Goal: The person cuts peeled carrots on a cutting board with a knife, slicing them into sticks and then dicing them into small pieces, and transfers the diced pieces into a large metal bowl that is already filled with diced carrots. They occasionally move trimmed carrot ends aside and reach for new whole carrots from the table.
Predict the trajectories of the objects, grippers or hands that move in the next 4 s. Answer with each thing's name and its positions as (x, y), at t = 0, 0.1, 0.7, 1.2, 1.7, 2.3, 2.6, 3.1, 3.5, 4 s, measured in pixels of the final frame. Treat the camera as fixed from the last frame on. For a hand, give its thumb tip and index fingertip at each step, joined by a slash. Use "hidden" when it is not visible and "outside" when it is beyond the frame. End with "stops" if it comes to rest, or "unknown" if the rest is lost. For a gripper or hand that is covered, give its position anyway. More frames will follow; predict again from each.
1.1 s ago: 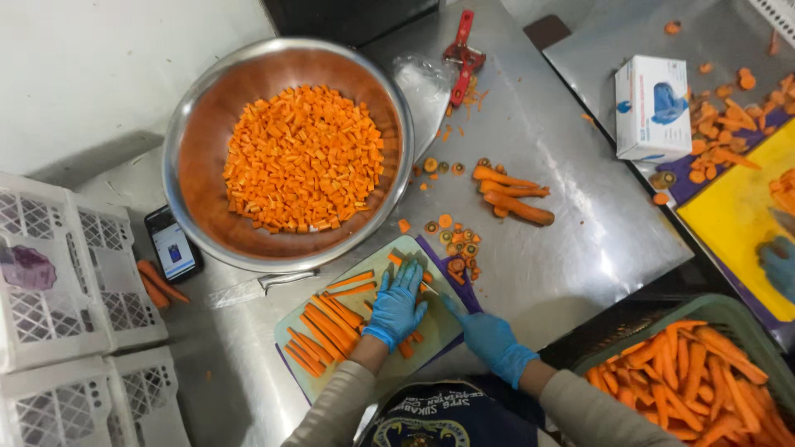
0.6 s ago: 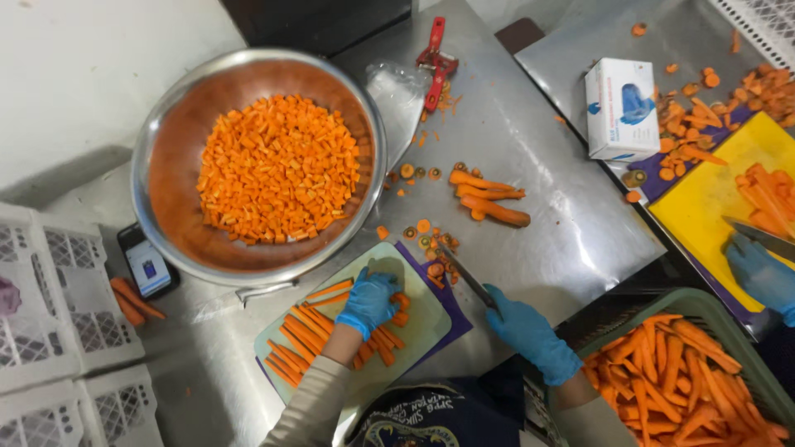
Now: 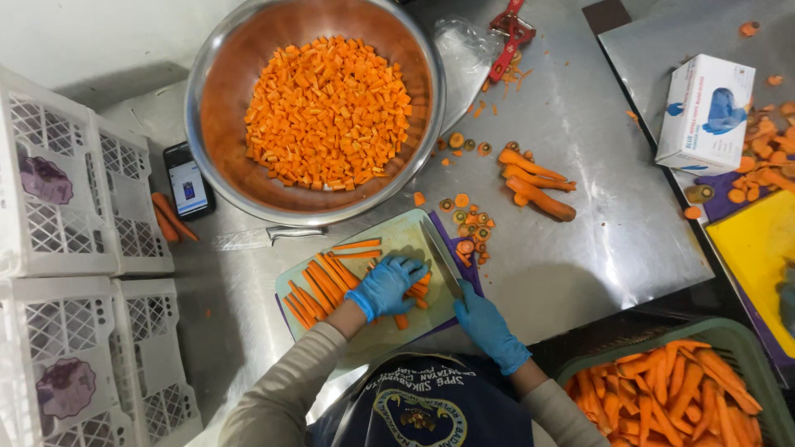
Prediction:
kitchen knife with dark blade: (441, 261) (444, 261) (435, 247) (431, 246) (425, 237) (424, 238) (425, 241) (421, 239) (422, 247) (421, 247)
small bunch of carrot sticks: (416, 284) (418, 283) (426, 264) (425, 264) (428, 263) (432, 265) (434, 260) (434, 262) (438, 260) (443, 258)
left hand: (412, 305)/(425, 267) (413, 304)/(424, 267) (424, 278)/(421, 249) (426, 276)/(420, 255) (423, 279)/(419, 262) (426, 280)/(424, 263) (431, 278)/(426, 260) (423, 281)/(418, 273) stops
right hand: (459, 303)/(462, 280) (462, 304)/(465, 281) (446, 285)/(448, 263) (450, 288)/(452, 271) (446, 272)/(447, 259) (439, 280)/(443, 259) (446, 279)/(449, 269) (440, 277)/(444, 268) (444, 286)/(446, 276) (442, 288)/(446, 274)

